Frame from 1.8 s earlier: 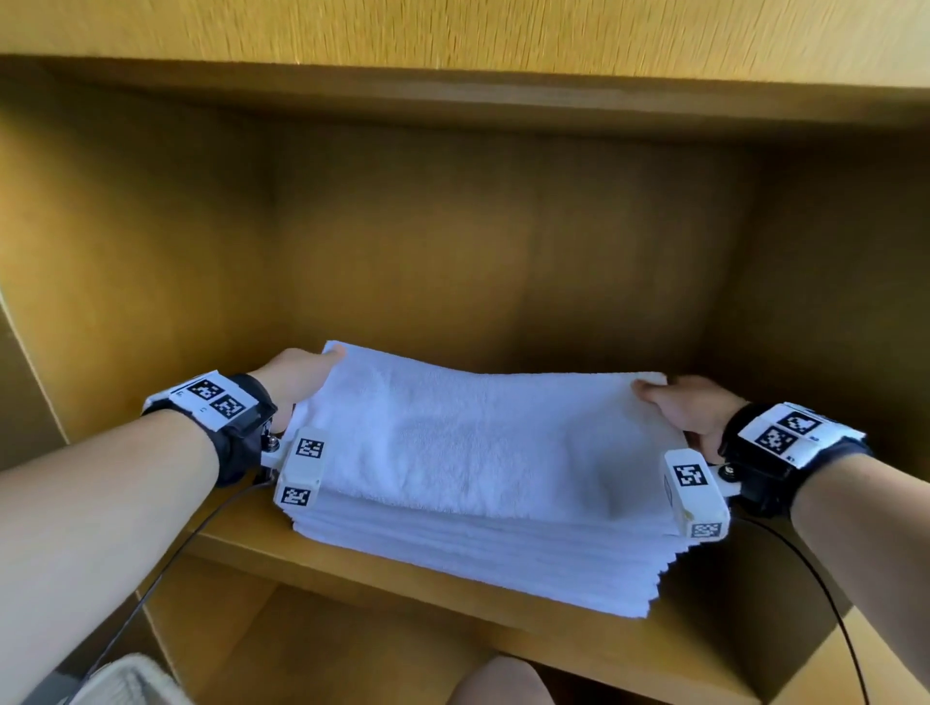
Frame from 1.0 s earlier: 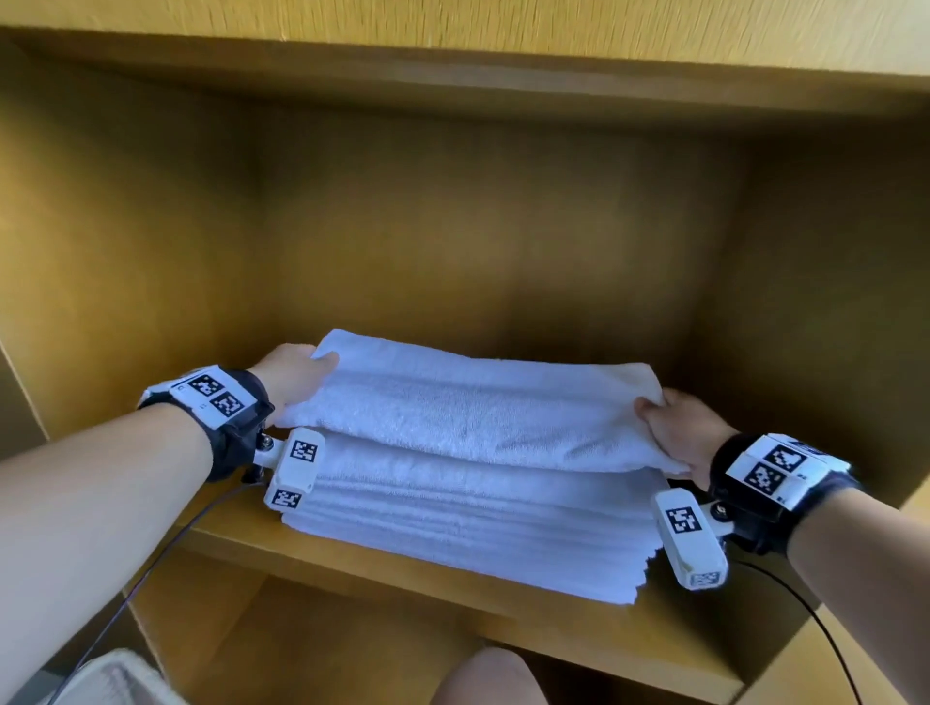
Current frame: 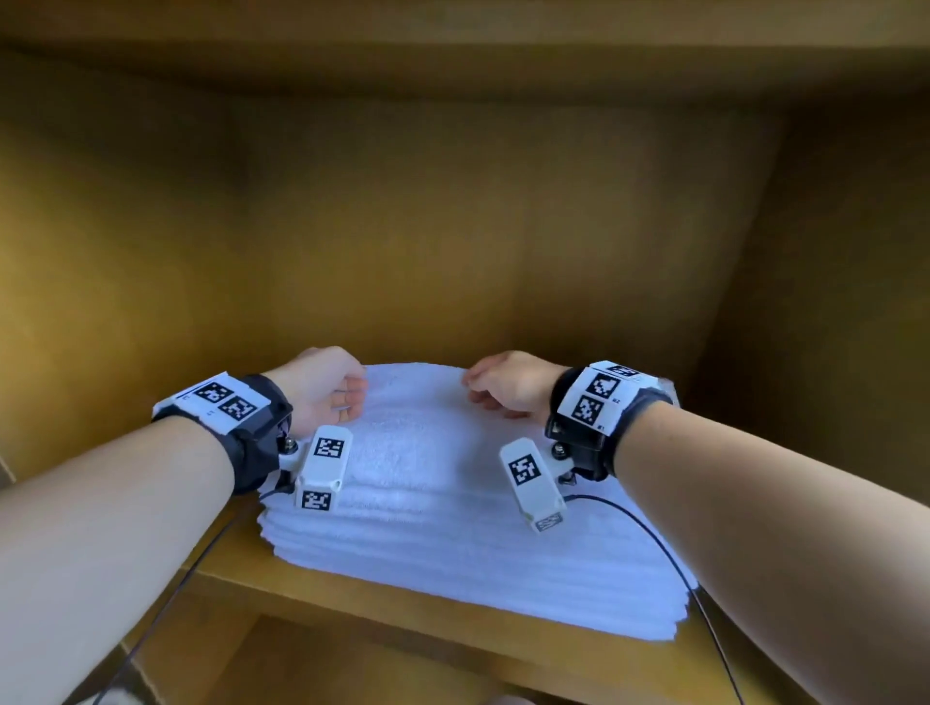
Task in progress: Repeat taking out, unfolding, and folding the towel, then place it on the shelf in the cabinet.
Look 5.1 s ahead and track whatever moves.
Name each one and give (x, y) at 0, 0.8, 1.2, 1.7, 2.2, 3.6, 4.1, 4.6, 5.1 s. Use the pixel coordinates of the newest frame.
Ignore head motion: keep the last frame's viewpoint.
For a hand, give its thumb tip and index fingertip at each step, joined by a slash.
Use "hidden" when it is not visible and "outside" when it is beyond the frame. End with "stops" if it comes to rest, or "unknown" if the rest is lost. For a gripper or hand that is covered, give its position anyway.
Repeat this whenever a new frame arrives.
white towel: (436, 436) (479, 440) (465, 469) (465, 469) (465, 469) hidden hidden hidden hidden
left hand: (363, 378)/(364, 379) (352, 404)/(355, 393) (298, 482)/(268, 491) (218, 588)/(176, 630) outside unknown
right hand: (477, 387)/(468, 395) (616, 427)/(626, 442) (572, 492)/(603, 501) (364, 560)/(417, 571) outside outside outside outside outside

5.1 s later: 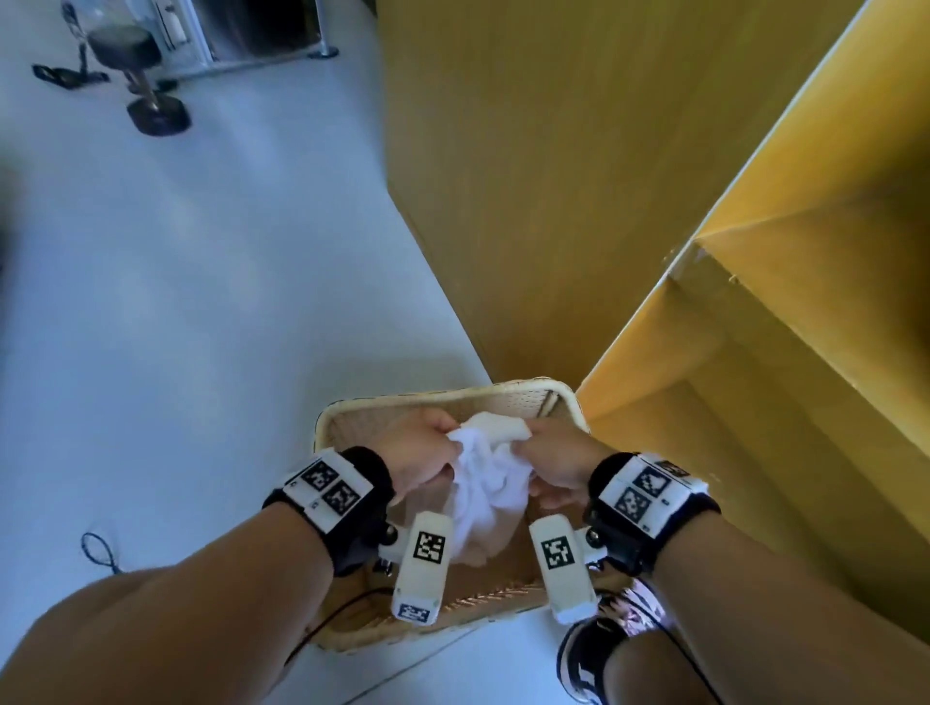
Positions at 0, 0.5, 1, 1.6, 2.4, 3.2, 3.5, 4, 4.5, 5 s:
white towel: (484, 483) (491, 468) (503, 447) (498, 468) (495, 439) (520, 450) (501, 463) (498, 438) (478, 429) (477, 428)
left hand: (447, 450)/(462, 448) (449, 382)/(474, 377) (492, 379)/(524, 376) (493, 405)/(530, 412) (396, 370)/(420, 359) (524, 431)/(528, 385) (501, 399)/(485, 411) (439, 358)/(448, 367) (387, 351)/(398, 357) (377, 355)/(385, 367)
right hand: (527, 452)/(507, 460) (543, 427)/(531, 436) (551, 454)/(551, 458) (525, 453)/(531, 445) (582, 443)/(605, 458) (545, 411)/(559, 421) (533, 425)/(558, 431) (546, 448)/(567, 445) (567, 435)/(578, 441) (574, 414)/(592, 425)

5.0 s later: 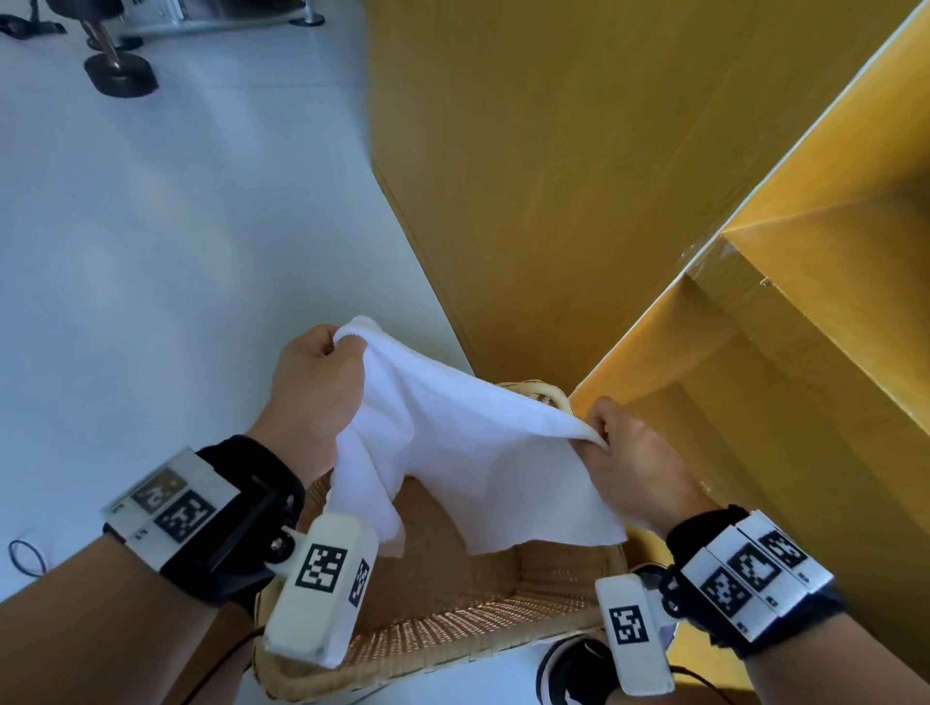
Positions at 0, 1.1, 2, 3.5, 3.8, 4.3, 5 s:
white towel: (462, 443) (503, 506) (550, 432) (511, 466) (511, 467) (517, 454) (487, 466)
left hand: (346, 355)/(356, 369) (553, 401)/(527, 379) (483, 413)/(470, 442) (480, 373)/(476, 378) (475, 372)/(495, 368) (502, 380)/(530, 385) (470, 354)/(454, 391)
right hand: (573, 427)/(593, 442) (505, 441)/(490, 435) (588, 375)/(567, 372) (554, 387)/(558, 402) (547, 390)/(543, 404) (542, 385)/(554, 399) (518, 455)/(577, 466)

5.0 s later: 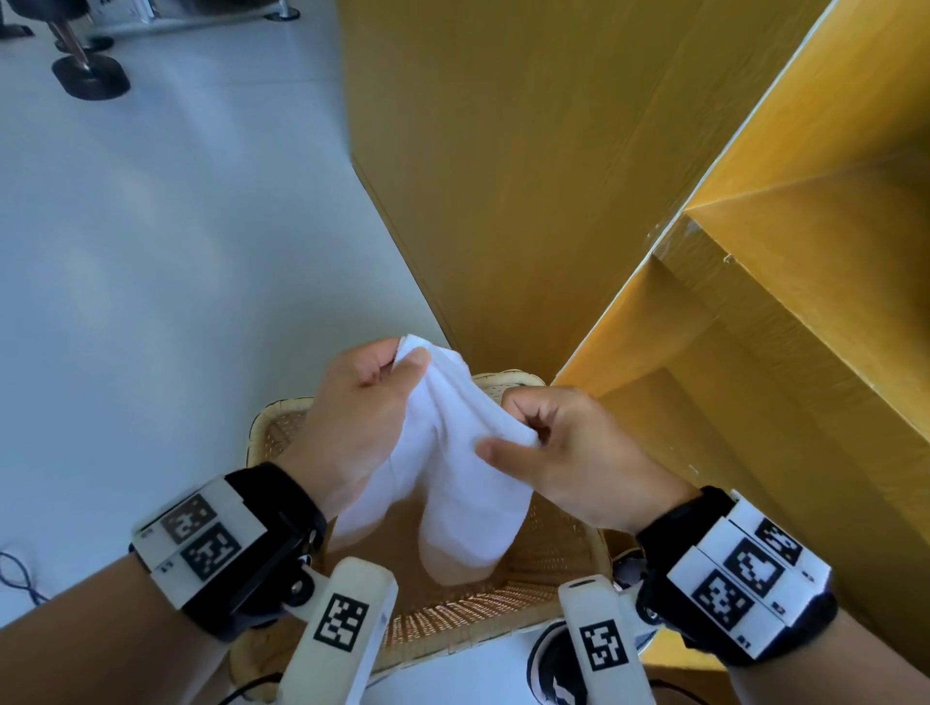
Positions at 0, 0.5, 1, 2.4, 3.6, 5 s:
white towel: (450, 458) (432, 449) (415, 464) (452, 463) (532, 441) (589, 416)
left hand: (429, 344)/(419, 383) (352, 335)/(352, 374) (286, 349)/(298, 375) (488, 379)/(479, 404) (472, 396)/(464, 385) (420, 480)/(400, 495)
right hand: (483, 445)/(542, 453) (527, 487)/(565, 499) (554, 491)/(604, 503) (464, 434)/(465, 382) (552, 327)/(538, 345) (721, 243)/(690, 248)

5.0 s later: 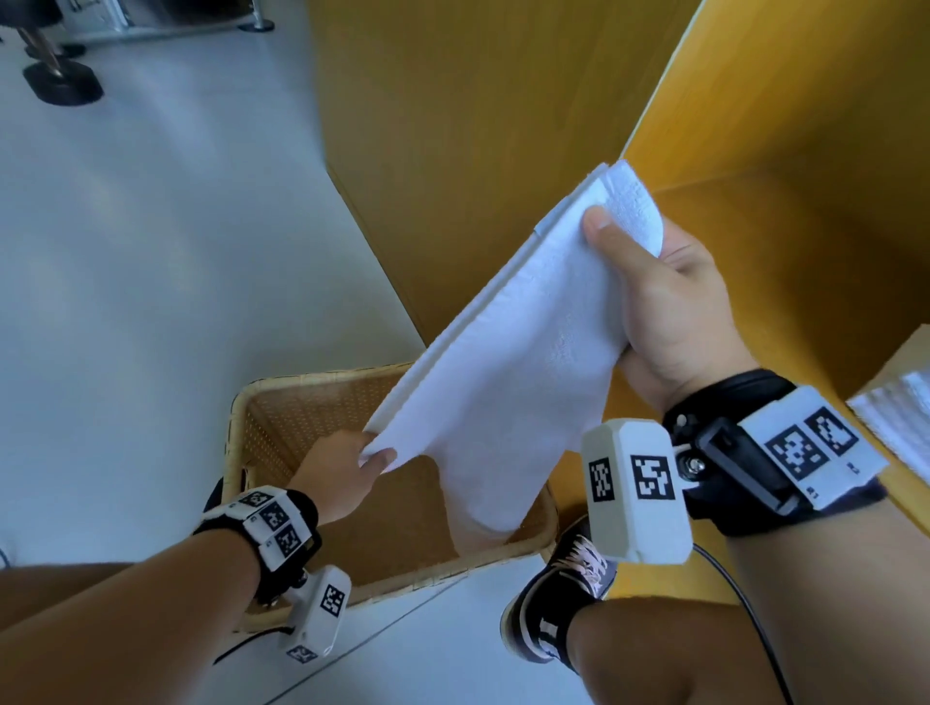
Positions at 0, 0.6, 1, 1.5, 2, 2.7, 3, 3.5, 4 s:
white towel: (523, 371) (487, 407) (498, 414) (655, 368) hidden hidden hidden hidden hidden
left hand: (388, 443)/(371, 459) (281, 392)/(281, 389) (187, 254)/(198, 264) outside unknown
right hand: (595, 218)/(576, 223) (712, 307)/(682, 331) (877, 261)/(807, 304) outside unknown

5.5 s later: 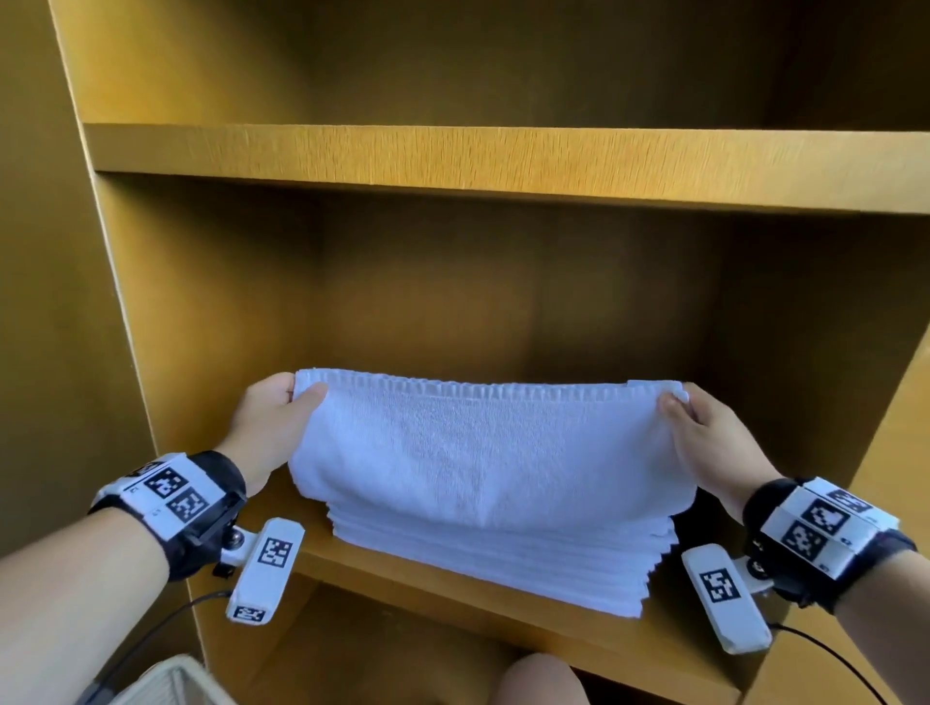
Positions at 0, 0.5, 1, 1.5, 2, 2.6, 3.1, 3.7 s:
white towel: (491, 454) (488, 468) (480, 462) (484, 465) (484, 464) (486, 459) (490, 428) (499, 382)
left hand: (320, 384)/(312, 413) (346, 397)/(340, 413) (355, 392)/(334, 388) (347, 402)/(335, 413) (404, 518)/(392, 481) (325, 505)/(368, 468) (327, 414)/(333, 417) (344, 312)/(355, 319)
right hand: (665, 394)/(672, 428) (634, 410)/(628, 415) (614, 405)/(615, 409) (605, 431)/(628, 420) (551, 544)/(550, 488) (609, 525)/(581, 504) (640, 438)/(645, 454) (653, 327)/(655, 328)

